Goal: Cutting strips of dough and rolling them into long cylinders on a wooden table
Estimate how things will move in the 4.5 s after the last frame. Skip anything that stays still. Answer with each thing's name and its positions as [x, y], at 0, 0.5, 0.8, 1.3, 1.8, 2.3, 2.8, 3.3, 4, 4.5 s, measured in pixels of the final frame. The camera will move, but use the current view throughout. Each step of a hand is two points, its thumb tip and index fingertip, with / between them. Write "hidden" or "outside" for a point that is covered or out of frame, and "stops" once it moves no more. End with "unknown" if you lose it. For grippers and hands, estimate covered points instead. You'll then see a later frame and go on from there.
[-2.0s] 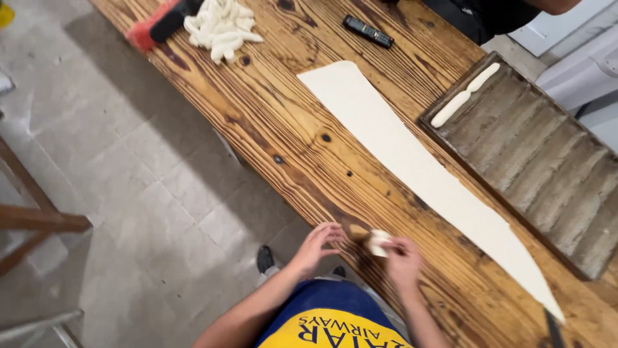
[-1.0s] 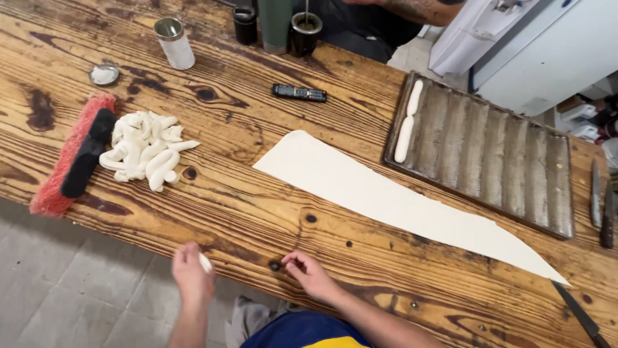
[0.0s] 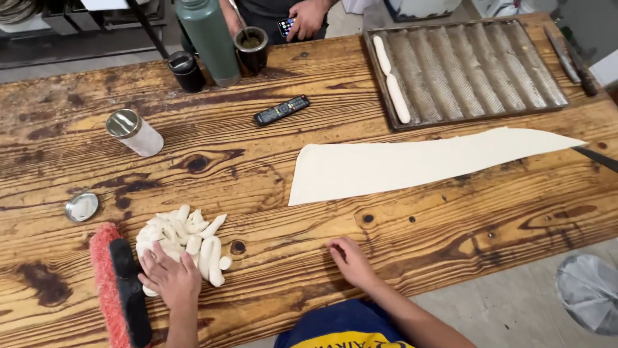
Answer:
long flat dough sheet: [425, 162] [425, 162] [425, 162] [425, 162] [421, 169] [424, 173] [429, 173] [423, 175] [406, 170] [403, 163]
left hand: [184, 253]/[153, 243] [314, 251]/[312, 224] [325, 231]/[322, 206] [325, 214]/[320, 188] [340, 205]/[332, 181] [339, 188]/[334, 168] [367, 184]/[363, 161] [406, 187]/[406, 163] [421, 168]/[416, 147] [423, 166]/[418, 146]
right hand: [331, 249]/[327, 245] [331, 238]/[328, 217] [323, 225]/[322, 202] [326, 208]/[323, 186] [335, 196]/[330, 173] [357, 170]/[358, 150] [390, 152]/[393, 132] [405, 177]/[407, 155] [437, 148]/[436, 130] [437, 160]/[435, 143]

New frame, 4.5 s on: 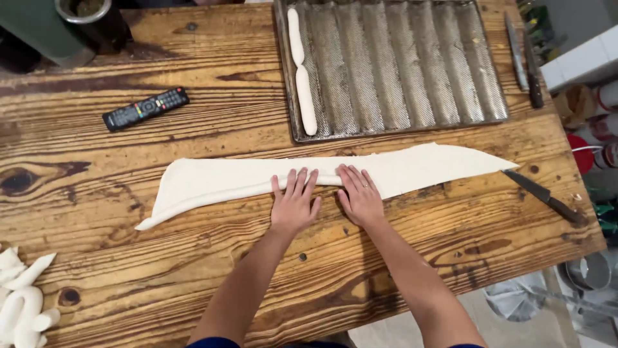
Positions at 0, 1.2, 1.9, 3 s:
long flat dough sheet: [326, 170] [322, 174] [306, 178] [288, 190]
left hand: [318, 199]/[316, 173] [375, 192]/[374, 165] [411, 193]/[410, 164] [454, 172]/[454, 145]
right hand: [338, 191]/[338, 168] [371, 203]/[370, 175] [408, 174]/[411, 150] [467, 139]/[470, 117]

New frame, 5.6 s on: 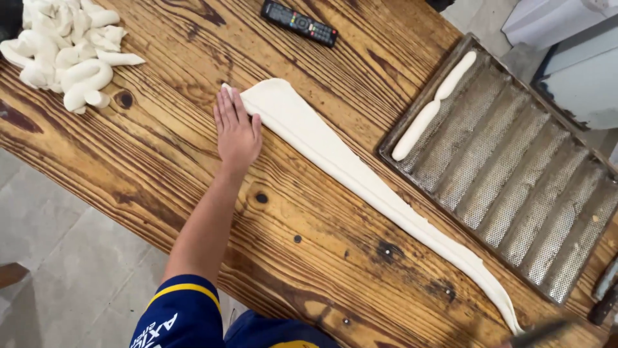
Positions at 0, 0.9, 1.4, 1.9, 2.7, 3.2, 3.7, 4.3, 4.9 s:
dark-bladed kitchen knife: [539, 334] [263, 94] [276, 91] [274, 94] [266, 112] [353, 185] [455, 259] [481, 328] [495, 307]
left hand: [260, 113]/[237, 88] [250, 103]/[228, 79] [250, 105]/[226, 79] [249, 107]/[224, 81] [246, 103]/[223, 80] [260, 126]/[259, 104] [427, 275]/[441, 254] [493, 312]/[512, 295] [491, 318]/[514, 303]
right hand: [488, 314]/[504, 302] [278, 105]/[261, 89] [291, 110]/[277, 90] [288, 104]/[274, 92] [296, 123]/[273, 110] [408, 206]/[378, 194] [530, 305]/[497, 286] outside outside/[546, 338]

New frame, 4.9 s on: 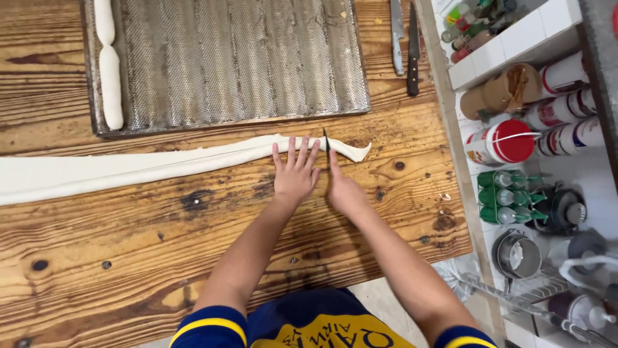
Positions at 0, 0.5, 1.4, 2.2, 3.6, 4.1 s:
dark-bladed kitchen knife: [328, 155] [358, 147] [253, 150] [221, 169] [27, 200] outside
short flared dough end piece: [351, 151] [368, 153] [385, 149] stops
left hand: [319, 169]/[319, 142] [328, 168]/[323, 142] [245, 212]/[247, 205] [195, 192]/[181, 180] [1, 202]/outside outside
right hand: [332, 190]/[330, 151] [342, 171]/[360, 150] [282, 158]/[274, 143] [252, 185]/[254, 179] [114, 196]/[99, 184] outside

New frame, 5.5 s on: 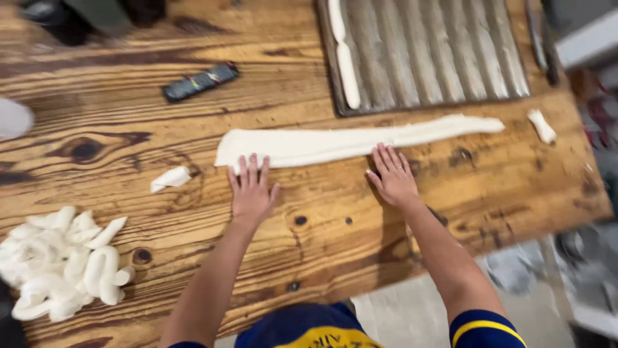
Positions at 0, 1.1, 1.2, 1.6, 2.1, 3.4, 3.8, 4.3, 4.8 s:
long rolled dough cylinder: [304, 158] [279, 223] [278, 211] [282, 235] [281, 225] [290, 242] [282, 225] [284, 208] [291, 236]
left hand: [280, 183]/[268, 157] [301, 244]/[283, 216] [296, 218]/[278, 189] [291, 252]/[273, 225] [270, 239]/[253, 211] [236, 273]/[233, 246] [241, 258]/[227, 228] [224, 209]/[210, 182] [334, 259]/[322, 229]
right hand: [371, 173]/[377, 149] [288, 236]/[288, 210] [283, 214]/[284, 188] [301, 240]/[297, 218] [316, 224]/[313, 198] [358, 233]/[353, 208] [353, 219]/[352, 192] [340, 170]/[347, 143] [344, 242]/[339, 217]

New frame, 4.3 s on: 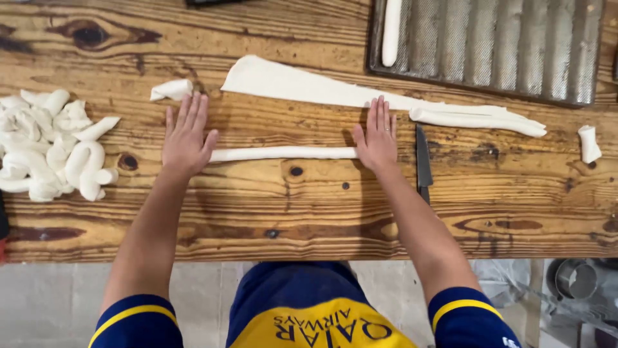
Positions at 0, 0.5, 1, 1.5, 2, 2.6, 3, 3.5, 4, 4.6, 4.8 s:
long rolled dough cylinder: [282, 153] [282, 183] [284, 191] [280, 183] [265, 158] [267, 207] [268, 218] [271, 221] [265, 225] [258, 198] [262, 206]
left hand: [219, 136]/[210, 102] [320, 219]/[316, 185] [327, 222]/[319, 189] [285, 192]/[275, 163] [243, 135]/[223, 110] [221, 220]/[202, 200] [192, 216]/[186, 193] [155, 195]/[173, 168] [174, 217]/[198, 195] [162, 171]/[177, 143] [167, 195]/[187, 168]
right hand: [353, 129]/[370, 102] [335, 205]/[338, 178] [351, 210]/[353, 183] [354, 188]/[355, 163] [357, 136]/[370, 112] [359, 229]/[362, 205] [405, 207]/[394, 184] [400, 184]/[381, 166] [385, 207]/[369, 187] [377, 154]/[381, 136] [383, 177]/[383, 154]

